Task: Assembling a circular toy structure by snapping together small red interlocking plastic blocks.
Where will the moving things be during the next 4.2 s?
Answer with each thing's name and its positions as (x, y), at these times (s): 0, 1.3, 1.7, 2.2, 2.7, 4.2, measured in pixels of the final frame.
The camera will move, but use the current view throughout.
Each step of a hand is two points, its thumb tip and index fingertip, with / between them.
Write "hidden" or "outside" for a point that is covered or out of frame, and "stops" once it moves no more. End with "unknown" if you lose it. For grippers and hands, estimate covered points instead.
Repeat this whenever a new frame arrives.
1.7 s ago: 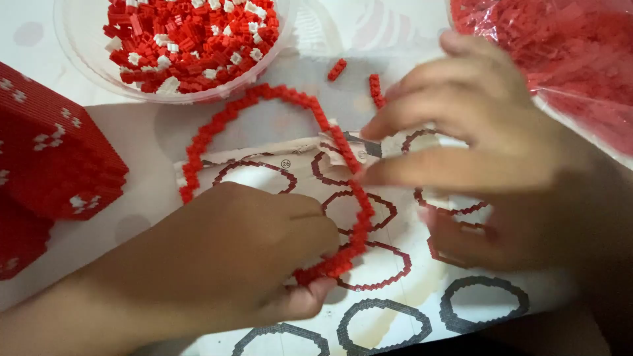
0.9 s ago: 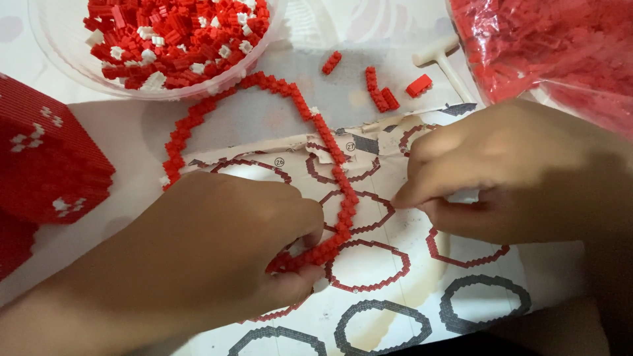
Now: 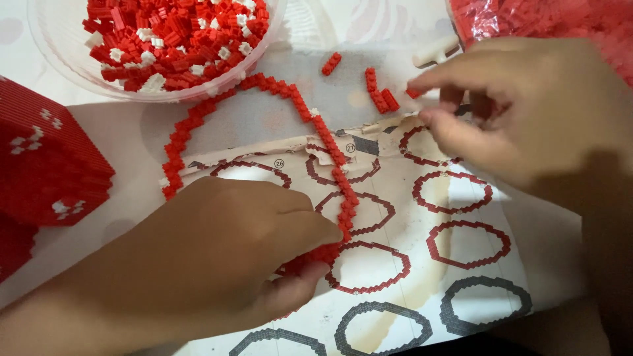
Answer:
long red brick: (390, 100) (411, 186) (404, 178) (404, 172) (434, 129) (434, 129)
left hand: (314, 263)/(314, 263) (320, 260)/(289, 267) (320, 260)/(288, 265) (318, 262)/(294, 261) (320, 266)/(294, 262) (323, 267)/(344, 240)
right hand: (430, 109)/(414, 89) (411, 193)/(395, 188) (410, 191)/(402, 188) (418, 182)/(410, 175) (423, 211)/(410, 214) outside

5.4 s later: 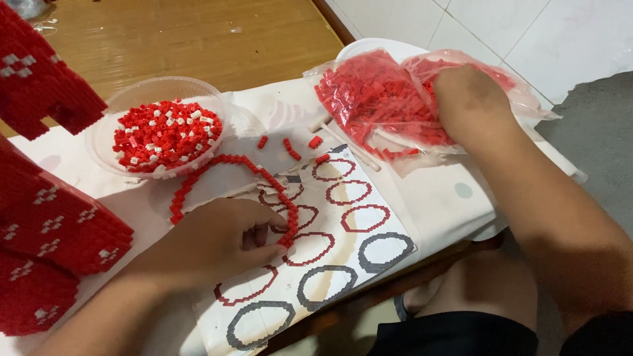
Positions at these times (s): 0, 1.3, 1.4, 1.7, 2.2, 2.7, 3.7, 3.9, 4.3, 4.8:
small red brick: hidden hidden hidden hidden hidden hidden (319, 193) (313, 193) (298, 218) (296, 218)
left hand: (279, 256)/(285, 239) (278, 246)/(269, 243) (276, 250)/(262, 247) (280, 243)/(257, 248) (280, 243)/(256, 253) (283, 247)/(255, 254) (281, 243)/(263, 249) (284, 240)/(267, 247) (286, 239)/(272, 245) (285, 237)/(272, 243)
right hand: (468, 111)/(456, 118) (305, 172)/(293, 168) (304, 161)/(298, 158) (311, 165)/(287, 167) (321, 197)/(310, 203) (318, 196)/(303, 199) (327, 192)/(323, 193) (321, 192)/(316, 194) (308, 215)/(301, 214) (307, 214)/(298, 212)

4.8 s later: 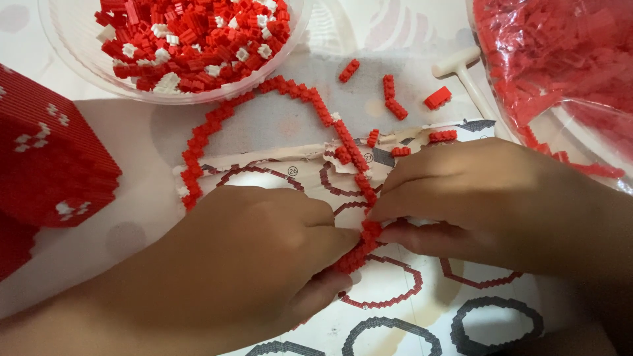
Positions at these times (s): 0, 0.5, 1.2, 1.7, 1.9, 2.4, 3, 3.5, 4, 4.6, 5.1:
red block ring: (362, 182) (362, 182) (363, 183) (362, 183) (364, 188) (392, 166) (406, 166) (401, 159) (406, 166) (424, 203) (423, 191)
left hand: (352, 268)/(327, 264) (352, 272)/(330, 264) (352, 271)/(330, 268) (355, 272)/(327, 271) (344, 289)/(316, 277) (335, 309)/(366, 264) outside/(373, 295) outside/(371, 301) outside/(373, 304) outside/(406, 337) outside/(406, 336)
right hand: (393, 232)/(377, 220) (394, 234)/(375, 218) (400, 228)/(413, 233) (409, 213)/(381, 231) (389, 247)/(372, 226) (394, 249)/(389, 223) (393, 272)/(399, 251) (392, 280)/(403, 275) (400, 291)/(398, 268) (410, 289)/(419, 277) (420, 262)/(405, 248)

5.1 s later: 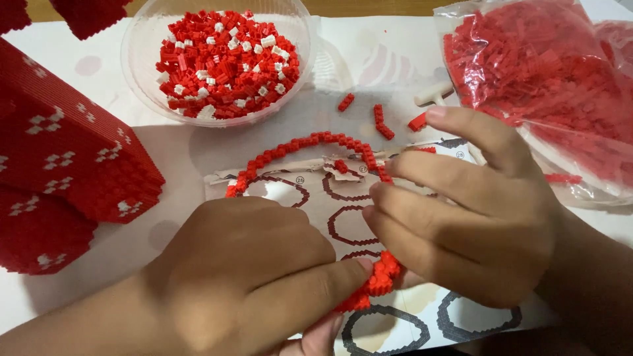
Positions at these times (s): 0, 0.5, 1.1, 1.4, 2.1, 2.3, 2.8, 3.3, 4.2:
red block ring: (383, 175) (370, 196) (358, 195) (359, 195) (357, 194) stops
medium red brick: (385, 131) (385, 131) (385, 131) (385, 131) (385, 131) (385, 131) (385, 128) (393, 205) (364, 237)
left hand: (341, 292)/(373, 271) (326, 301)/(322, 285) (320, 294)/(299, 274) (325, 296)/(303, 276) (322, 293)/(314, 274) (325, 292)/(315, 272) (326, 290)/(314, 274) (326, 293)/(310, 275) (329, 278)/(306, 280)
right hand: (385, 225)/(377, 220) (393, 220)/(389, 173) (433, 213)/(425, 228) (430, 208)/(417, 228) (413, 149)/(411, 147) (408, 156)/(405, 139) (386, 139)/(394, 128) (402, 218)/(414, 216) (378, 250)/(366, 231)

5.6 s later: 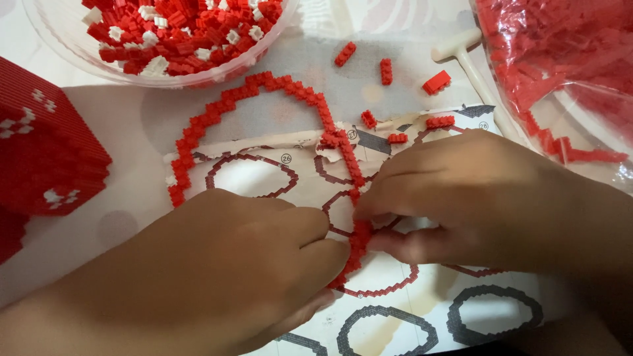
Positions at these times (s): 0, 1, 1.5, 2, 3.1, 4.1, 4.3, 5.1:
red block ring: (356, 176) (356, 178) (358, 177) (357, 177) (361, 177) (397, 135) (401, 142) (374, 176)
left hand: (323, 284)/(295, 282) (329, 296)/(304, 277) (321, 289)/(294, 280) (322, 303)/(291, 276) (319, 286)/(272, 287) (330, 306)/(352, 274) (334, 304)/(351, 278) (326, 295)/(301, 286)
right hand: (376, 242)/(372, 224) (371, 242)/(371, 229) (435, 205)/(405, 194) (469, 212)/(402, 225) (455, 212)/(414, 204) (420, 246)/(402, 220) (413, 244)/(392, 235) (476, 167)/(444, 172)

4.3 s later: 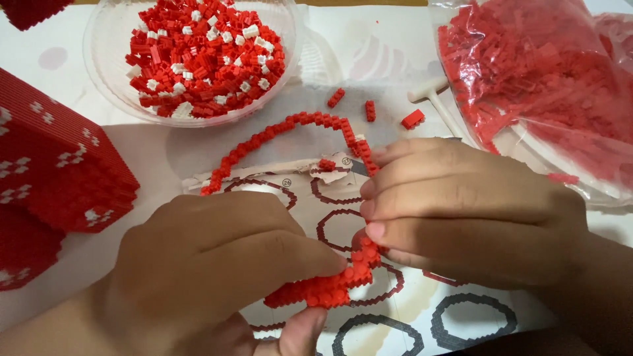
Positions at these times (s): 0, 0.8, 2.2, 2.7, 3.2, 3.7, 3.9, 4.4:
red block ring: (370, 166) (358, 195) (352, 197) stops
long red brick: (415, 151) (415, 151) (415, 151) (416, 151) (409, 183) (402, 191) (402, 202) (397, 199)
left hand: (321, 288)/(333, 266) (319, 299)/(298, 290) (322, 305)/(322, 273) (325, 303)/(321, 276) (322, 303)/(319, 273) (319, 309)/(315, 274) stops
right hand: (384, 245)/(368, 239) (438, 186)/(414, 191) (443, 132)/(432, 118) (422, 159)/(412, 150) (419, 202)/(409, 178) (422, 204)/(419, 193) (421, 221)/(426, 214) (414, 210)/(402, 193)

